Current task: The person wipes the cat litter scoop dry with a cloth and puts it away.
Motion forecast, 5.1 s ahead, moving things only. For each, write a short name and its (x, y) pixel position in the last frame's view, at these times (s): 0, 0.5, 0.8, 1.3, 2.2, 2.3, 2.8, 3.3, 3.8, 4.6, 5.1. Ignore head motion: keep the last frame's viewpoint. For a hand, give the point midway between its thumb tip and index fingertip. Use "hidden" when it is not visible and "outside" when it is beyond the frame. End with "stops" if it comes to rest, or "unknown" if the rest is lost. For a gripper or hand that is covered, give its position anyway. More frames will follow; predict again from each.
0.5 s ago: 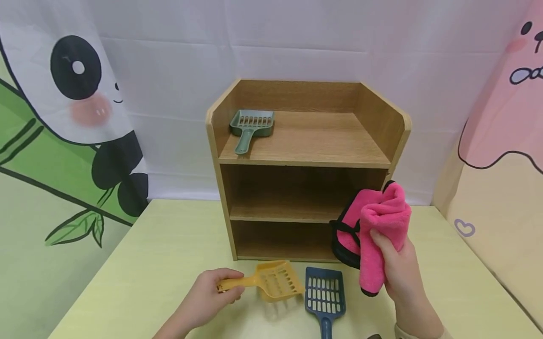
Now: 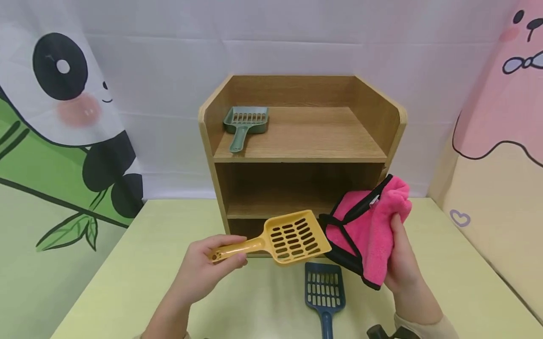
yellow litter scoop: (284, 239) (312, 248) (309, 252) (309, 253) (306, 282) (307, 285) (316, 285) (314, 267) (318, 255) (310, 226) (322, 228)
pink cloth with black trim: (365, 232) (360, 238) (342, 243) (341, 239) (323, 261) (320, 262) (323, 257) (337, 246) (351, 234) (351, 239) (345, 239)
left hand: (240, 249) (265, 251) (274, 254) (279, 256) (276, 272) (279, 274) (287, 275) (282, 265) (286, 259) (278, 242) (299, 253)

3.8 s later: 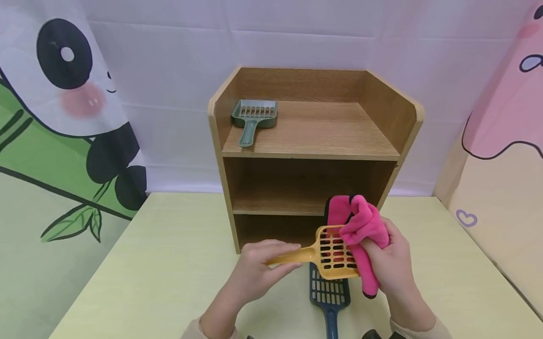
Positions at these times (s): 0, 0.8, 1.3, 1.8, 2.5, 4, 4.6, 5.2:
yellow litter scoop: (326, 253) (317, 224) (330, 227) (334, 228) (335, 231) (326, 246) (323, 251) (318, 251)
pink cloth with black trim: (359, 233) (359, 238) (353, 238) (352, 239) (357, 238) (368, 243) (362, 249) (354, 245)
left hand: (293, 257) (285, 240) (307, 251) (312, 257) (311, 259) (287, 254) stops
right hand: (351, 222) (354, 215) (338, 223) (339, 226) (346, 221) (354, 219) (338, 230) (338, 221)

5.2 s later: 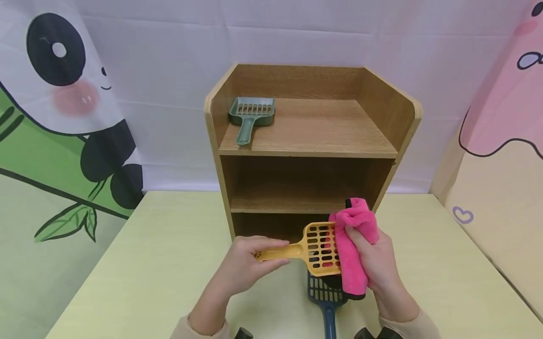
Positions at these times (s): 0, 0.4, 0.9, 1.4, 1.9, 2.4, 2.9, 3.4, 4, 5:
yellow litter scoop: (316, 250) (312, 263) (316, 291) (317, 278) (318, 256) (320, 248) (318, 227) (329, 223) (332, 228) (328, 232)
pink cloth with black trim: (352, 243) (346, 255) (325, 268) (340, 260) (350, 243) (359, 238) (359, 241) (354, 238) (355, 237) (371, 229)
left hand: (281, 253) (279, 261) (291, 278) (288, 271) (287, 259) (286, 252) (284, 241) (305, 250) (310, 257) (299, 251)
right hand: (336, 220) (323, 241) (306, 261) (318, 253) (333, 228) (347, 213) (345, 218) (338, 223) (340, 222) (359, 214)

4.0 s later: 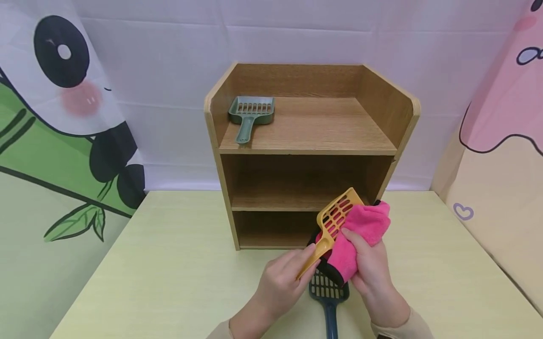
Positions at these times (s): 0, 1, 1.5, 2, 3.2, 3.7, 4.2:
yellow litter scoop: (332, 225) (327, 229) (329, 228) (326, 230) (325, 240) (321, 241) (315, 235)
pink cloth with black trim: (355, 234) (371, 225) (367, 238) hidden (368, 248) (363, 244) (380, 228)
left hand: (310, 254) (299, 248) (296, 247) (290, 246) (284, 250) (279, 248) (271, 243)
right hand: (340, 219) (358, 211) (355, 214) unknown

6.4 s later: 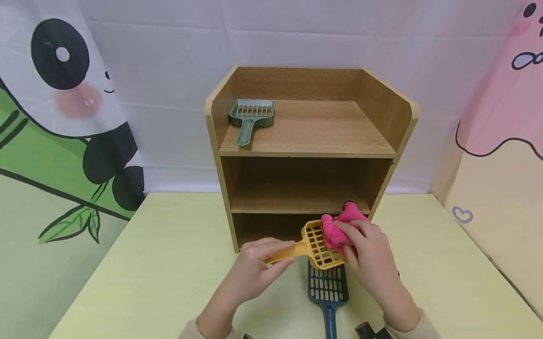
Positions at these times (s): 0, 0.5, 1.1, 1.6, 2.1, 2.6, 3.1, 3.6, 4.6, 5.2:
yellow litter scoop: (314, 246) (313, 247) (318, 238) (330, 232) (335, 226) (335, 236) (314, 233) (299, 185) (292, 137) (293, 138)
pink cloth with black trim: (342, 228) (335, 230) (360, 235) (359, 235) (352, 236) (361, 233) (382, 218) (385, 218) (379, 219) (378, 220)
left hand: (288, 252) (291, 255) (286, 249) (304, 253) (314, 261) (311, 264) (275, 251) (254, 209) (274, 160) (277, 174)
right hand: (328, 233) (321, 239) (362, 208) (357, 215) (343, 222) (353, 218) (372, 212) (381, 211) (374, 214) (373, 213)

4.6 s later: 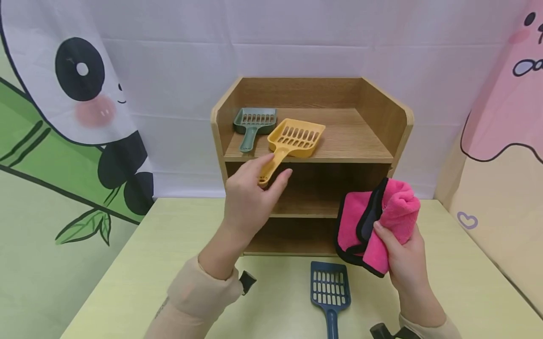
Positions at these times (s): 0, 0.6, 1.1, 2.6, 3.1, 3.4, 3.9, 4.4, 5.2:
yellow litter scoop: (291, 143) (291, 144) (296, 138) (297, 125) stops
left hand: (274, 165) (277, 178) (288, 170) (294, 149) (293, 150) (289, 158) (287, 179) (286, 206) (287, 238)

